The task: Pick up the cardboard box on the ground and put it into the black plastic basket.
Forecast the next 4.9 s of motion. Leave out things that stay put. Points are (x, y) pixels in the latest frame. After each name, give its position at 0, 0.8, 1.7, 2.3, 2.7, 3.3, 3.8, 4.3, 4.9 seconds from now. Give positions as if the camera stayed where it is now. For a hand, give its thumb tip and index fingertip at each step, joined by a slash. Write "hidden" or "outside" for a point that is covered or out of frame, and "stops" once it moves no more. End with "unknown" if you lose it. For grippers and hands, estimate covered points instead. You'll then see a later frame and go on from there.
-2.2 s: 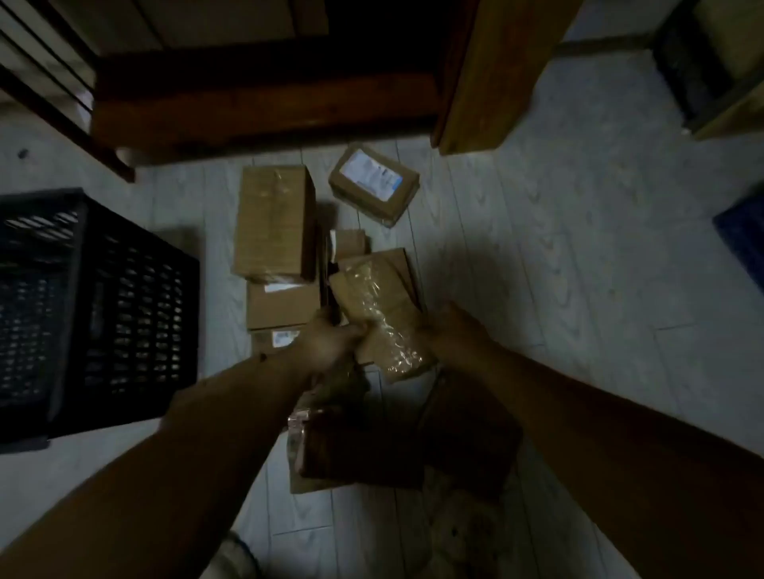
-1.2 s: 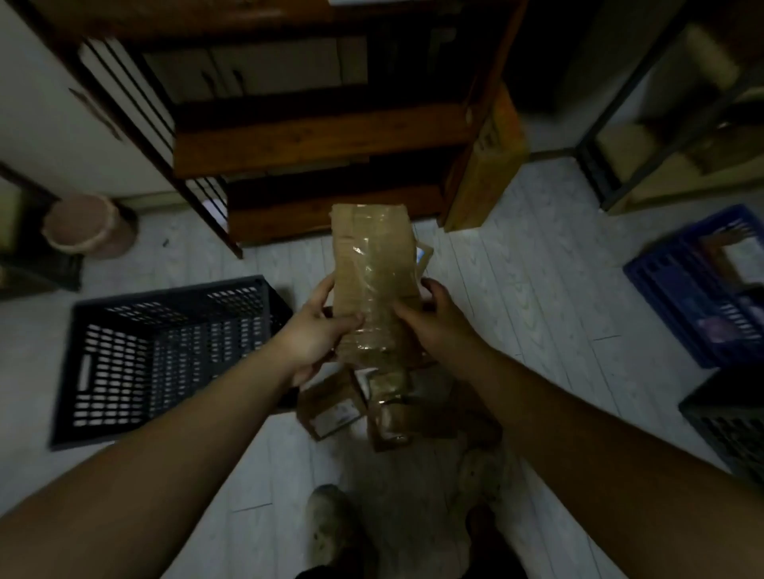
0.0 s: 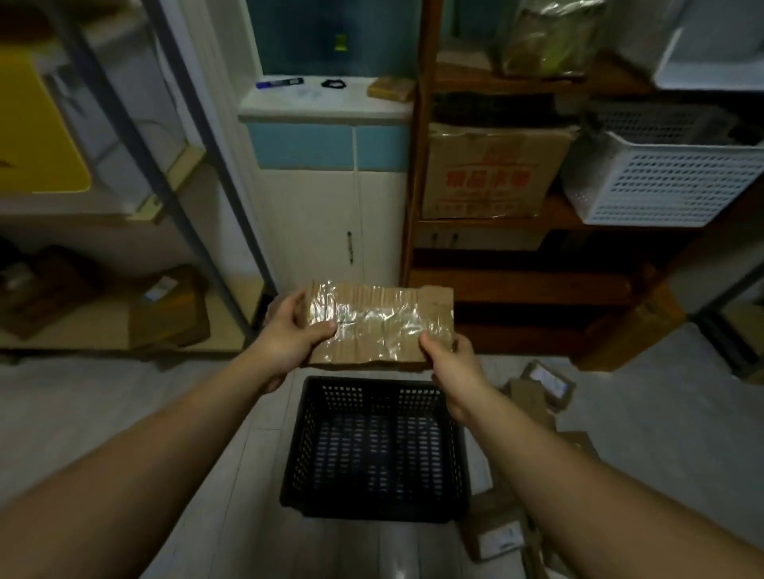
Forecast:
cardboard box wrapped in shiny tape: (380, 325) (362, 415) (352, 423) stops
left hand: (337, 323)/(316, 294) (344, 424)/(338, 404) (341, 434)/(328, 413) (360, 404)/(355, 392) (436, 384)/(407, 340) outside outside (729, 565)/(699, 526) (586, 574)/(577, 530)
right hand: (421, 333)/(439, 330) (379, 420)/(390, 411) (364, 432)/(371, 418) (398, 392)/(404, 384) (516, 396)/(535, 371) outside outside outside outside/(617, 548)

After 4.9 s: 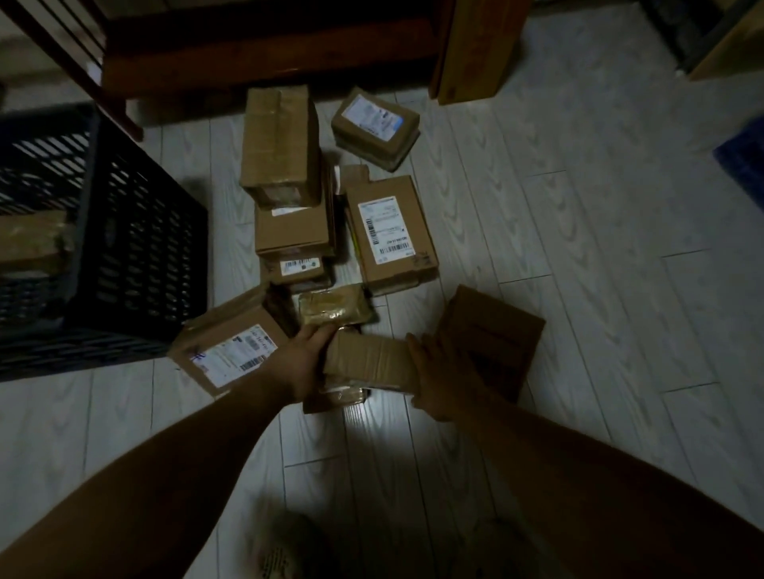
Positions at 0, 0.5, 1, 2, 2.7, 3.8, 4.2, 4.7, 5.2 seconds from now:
cardboard box with red and white label: (370, 362) (309, 271) hidden hidden hidden (97, 222) (100, 224) (77, 220) (77, 220)
left hand: (339, 377)/(339, 317) (165, 239)/(147, 137) unknown
right hand: (409, 399)/(411, 330) (404, 212)/(445, 133) unknown

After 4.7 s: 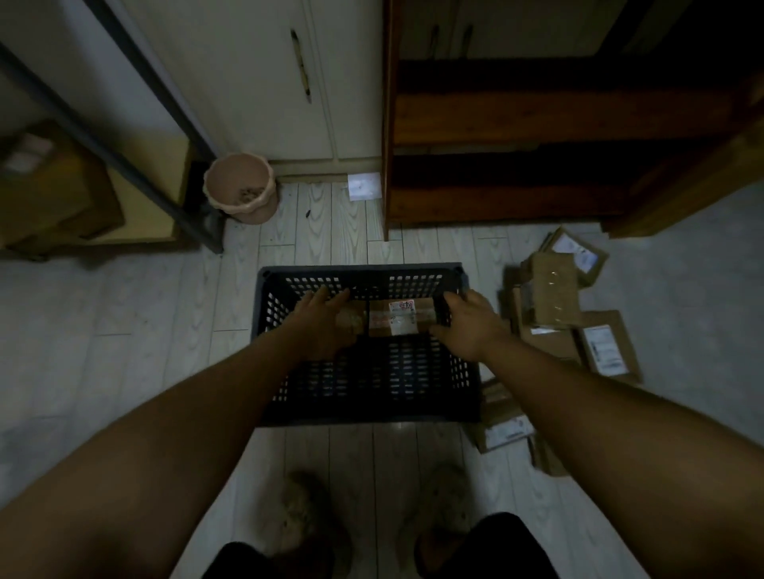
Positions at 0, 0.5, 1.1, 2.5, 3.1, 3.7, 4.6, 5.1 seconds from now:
square cardboard box with printed Chinese characters: (638, 435) (638, 435) (638, 435) (638, 435) (658, 431) outside hidden hidden
left hand: (359, 336)/(344, 285) (388, 352)/(346, 221) unknown
right hand: (428, 324)/(440, 291) (614, 351)/(649, 265) unknown

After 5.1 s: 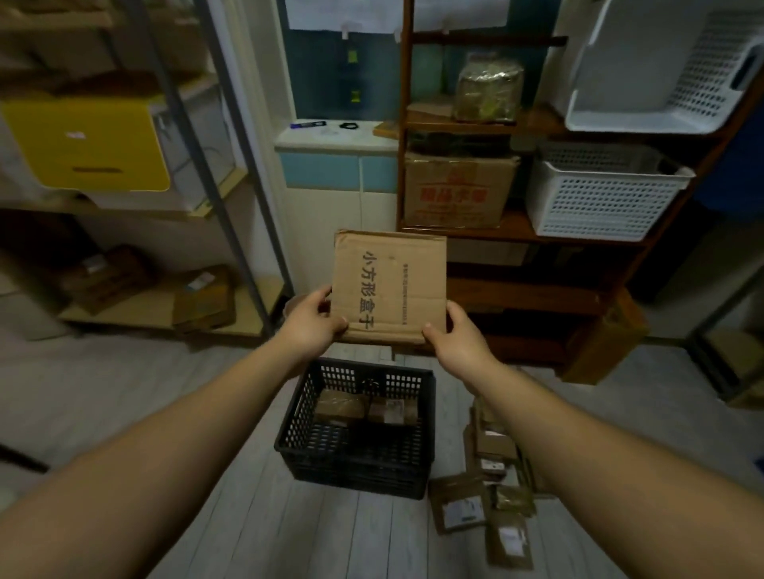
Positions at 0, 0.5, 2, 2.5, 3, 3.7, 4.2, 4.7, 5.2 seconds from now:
square cardboard box with printed Chinese characters: (389, 288) (357, 287) (332, 431) stops
left hand: (345, 318)/(334, 283) (323, 306)/(318, 284) unknown
right hand: (425, 320)/(434, 296) (382, 309)/(389, 289) (339, 449)/(347, 433) (336, 424)/(341, 421) (357, 373)/(363, 372) (520, 405)/(548, 380) outside (708, 409)/(724, 393) (642, 411)/(642, 398)

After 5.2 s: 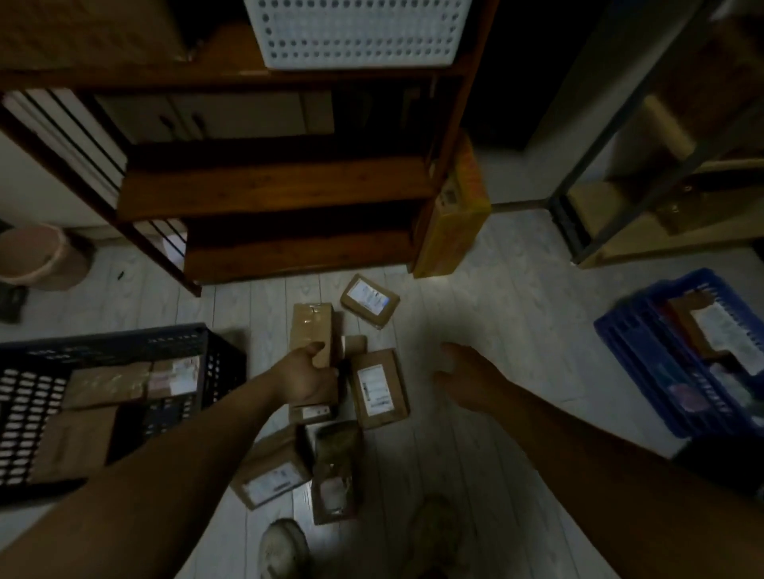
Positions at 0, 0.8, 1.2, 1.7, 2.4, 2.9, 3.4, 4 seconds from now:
flat cardboard box with white shipping label: (377, 388) (375, 387) (390, 366) (326, 280) outside outside outside outside
left hand: (339, 369)/(327, 341) (376, 403)/(376, 399) (376, 397)/(364, 366) (264, 350)/(256, 281) unknown
right hand: (428, 370)/(439, 339) (388, 406)/(390, 388) (404, 395)/(416, 369) (345, 342)/(386, 287) unknown

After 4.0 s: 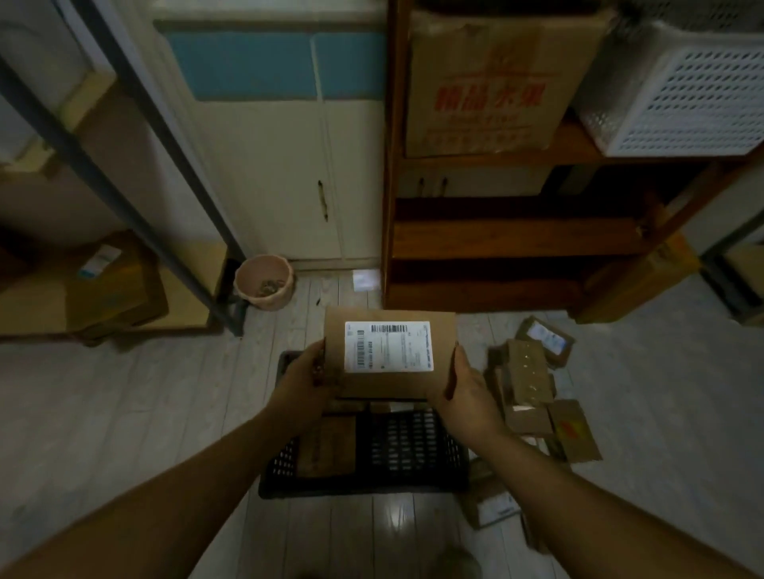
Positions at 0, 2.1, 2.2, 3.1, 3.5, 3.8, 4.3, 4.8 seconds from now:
flat cardboard box with white shipping label: (389, 353) (399, 436) stops
right hand: (427, 382)/(452, 334) (451, 469)/(456, 441) (469, 482)/(471, 443) outside outside outside (643, 359)/(635, 347) (536, 384)/(536, 376)

